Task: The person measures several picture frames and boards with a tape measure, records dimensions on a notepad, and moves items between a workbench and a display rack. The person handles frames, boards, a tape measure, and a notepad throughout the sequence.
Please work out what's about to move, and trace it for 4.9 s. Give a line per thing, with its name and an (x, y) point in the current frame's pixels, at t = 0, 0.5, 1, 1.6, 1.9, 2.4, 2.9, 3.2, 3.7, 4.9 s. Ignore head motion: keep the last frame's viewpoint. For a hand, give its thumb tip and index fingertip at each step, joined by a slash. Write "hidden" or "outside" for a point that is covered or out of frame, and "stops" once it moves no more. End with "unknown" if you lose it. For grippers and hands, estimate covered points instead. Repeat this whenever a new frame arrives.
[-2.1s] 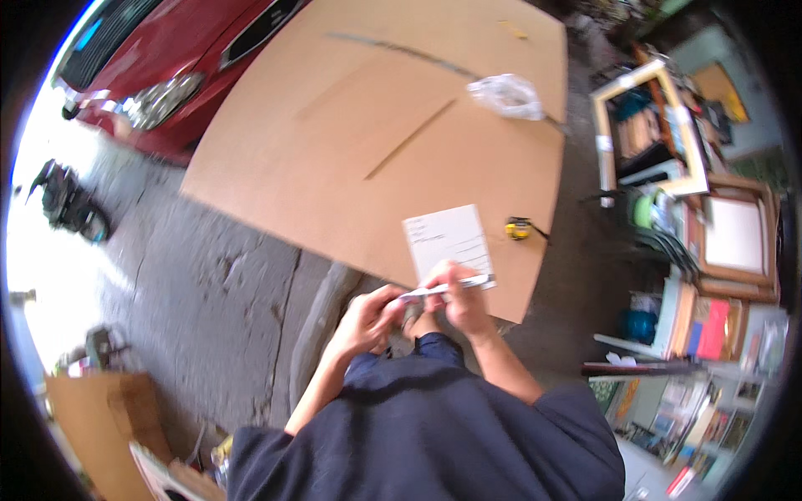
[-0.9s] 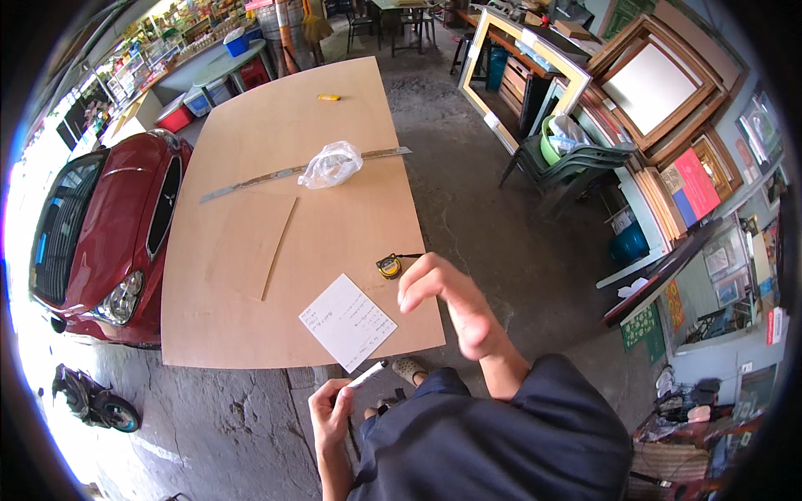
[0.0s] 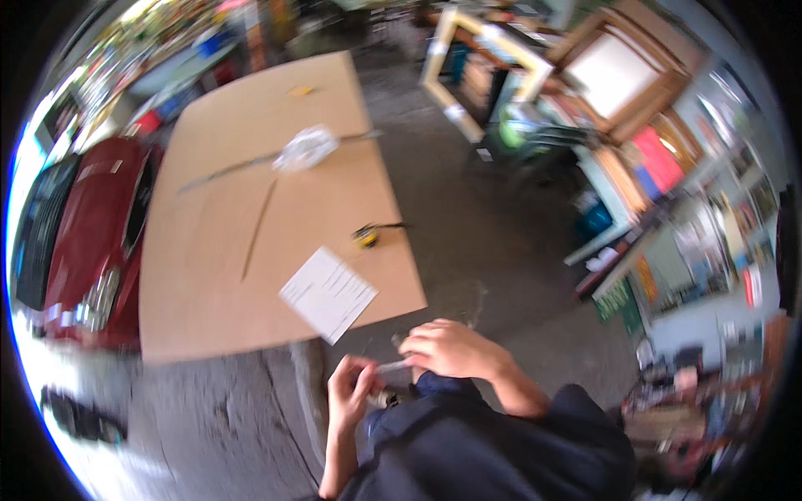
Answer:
white marker pen: (391, 367) (334, 360) (334, 359) (371, 394) (303, 394) hidden hidden hidden outside outside
white card with handwritten notes: (328, 294) (328, 294) (331, 299) (305, 362) (263, 350) (281, 342) (339, 402) (390, 477) outside outside
small plywood board: (233, 228) (233, 228) (233, 228) (228, 245) (236, 270) (275, 318) (330, 389) (381, 479) outside outside
left hand: (370, 366)/(372, 368) (310, 344)/(325, 348) (339, 344)/(338, 353) (345, 396)/(350, 396) (295, 382)/(296, 382) (313, 364)/(312, 369) (379, 417)/(383, 419) (439, 483)/(435, 479) outside outside
right hand: (410, 363)/(408, 351) (382, 271)/(381, 258) (280, 208)/(284, 191) (265, 212)/(267, 185) (271, 236)/(267, 209) (309, 266)/(296, 244) (320, 295)/(320, 290) (339, 404)/(339, 400) outside outside

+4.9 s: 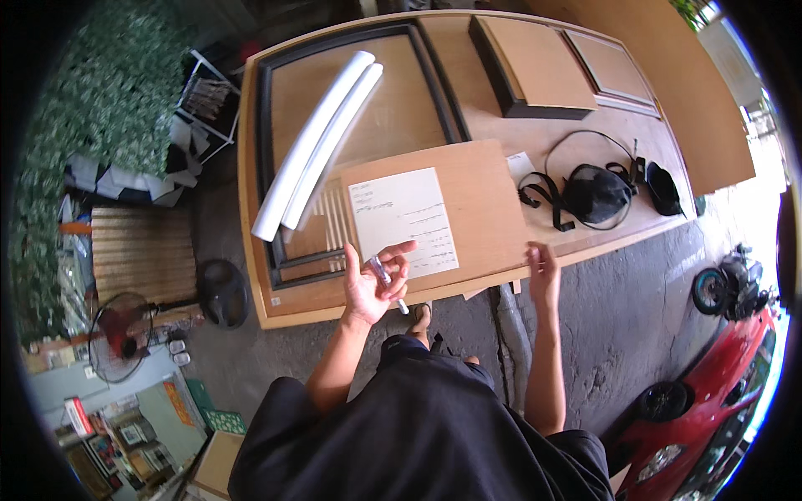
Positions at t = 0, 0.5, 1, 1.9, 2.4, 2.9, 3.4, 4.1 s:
white marker pen: (387, 283) (452, 280) (536, 400) outside outside outside (355, 480) (354, 413)
left hand: (340, 244)/(413, 245) (465, 271)/(489, 265) (554, 399)/(541, 399) outside outside outside (359, 464)/(358, 466) (365, 409)/(363, 405)
right hand: (530, 249)/(529, 245) (472, 312)/(468, 305) (530, 422)/(528, 414) outside outside outside outside (518, 395)/(517, 391)

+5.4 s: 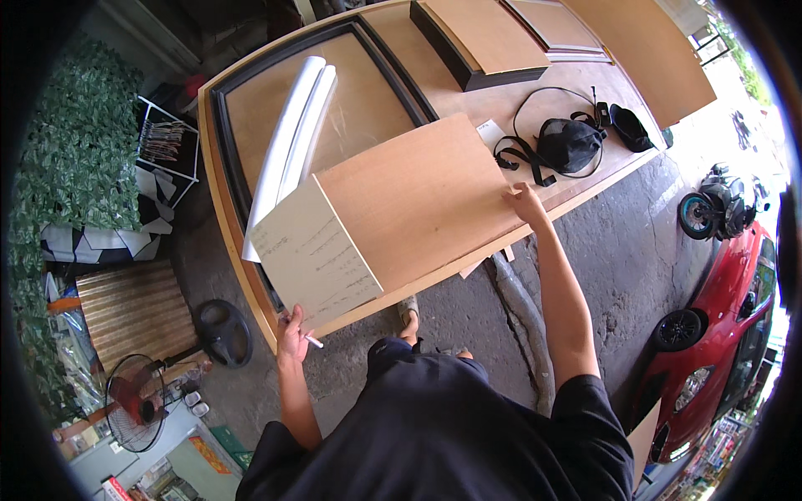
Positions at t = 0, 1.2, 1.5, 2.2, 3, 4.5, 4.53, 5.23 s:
white marker pen: (308, 338) (319, 331) (340, 281) (494, 316) (571, 470) outside outside outside
white card with handwritten notes: (315, 254) (297, 242) (340, 188) (567, 310) (586, 481) outside outside outside
small plywood board: (416, 200) (502, 108) (531, 153) (543, 434) (578, 496) (579, 485) stops
left hand: (295, 309)/(301, 309) (289, 314)/(289, 297) (323, 253)/(331, 255) (521, 311)/(521, 301) (566, 478)/(562, 475) outside outside outside
right hand: (504, 196)/(516, 188) (539, 180)/(535, 168) (546, 232)/(543, 219) (502, 448)/(502, 446) outside outside outside outside

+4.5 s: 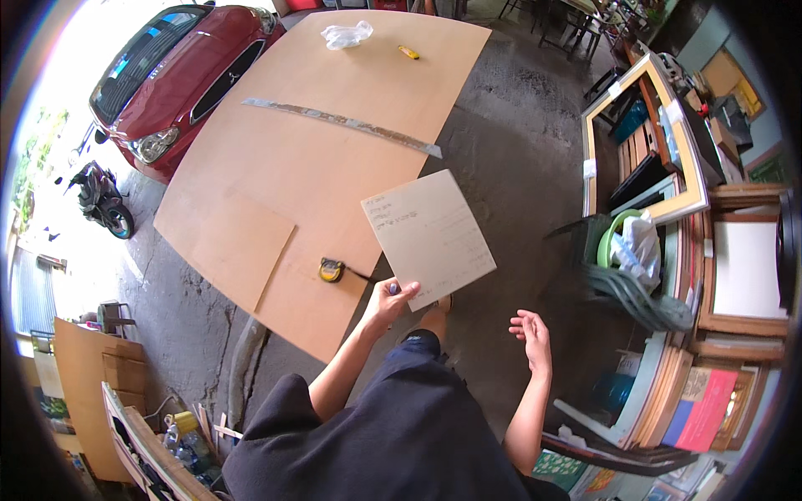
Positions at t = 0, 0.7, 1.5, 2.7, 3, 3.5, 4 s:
white marker pen: (393, 289) (417, 140) (348, 70) (456, 76) (489, 82) hidden hidden
white card with handwritten notes: (429, 238) (418, 114) (423, 98) (423, 98) (423, 98) (423, 98) hidden
translucent white plastic bag: (346, 35) (346, 35) (346, 35) (427, 59) (473, 83) (516, 149) (628, 212)
left hand: (420, 283)/(419, 288) (432, 127)/(430, 138) (356, 58)/(338, 70) (437, 37)/(420, 44) (478, 72)/(468, 75) (550, 115)/(556, 134) (623, 213)/(625, 223)
right hand: (529, 315)/(521, 313) (541, 284)/(539, 289) (544, 132)/(544, 136) (441, 41)/(424, 41) (495, 54)/(485, 48) (539, 127)/(538, 133) (605, 72)/(607, 88)

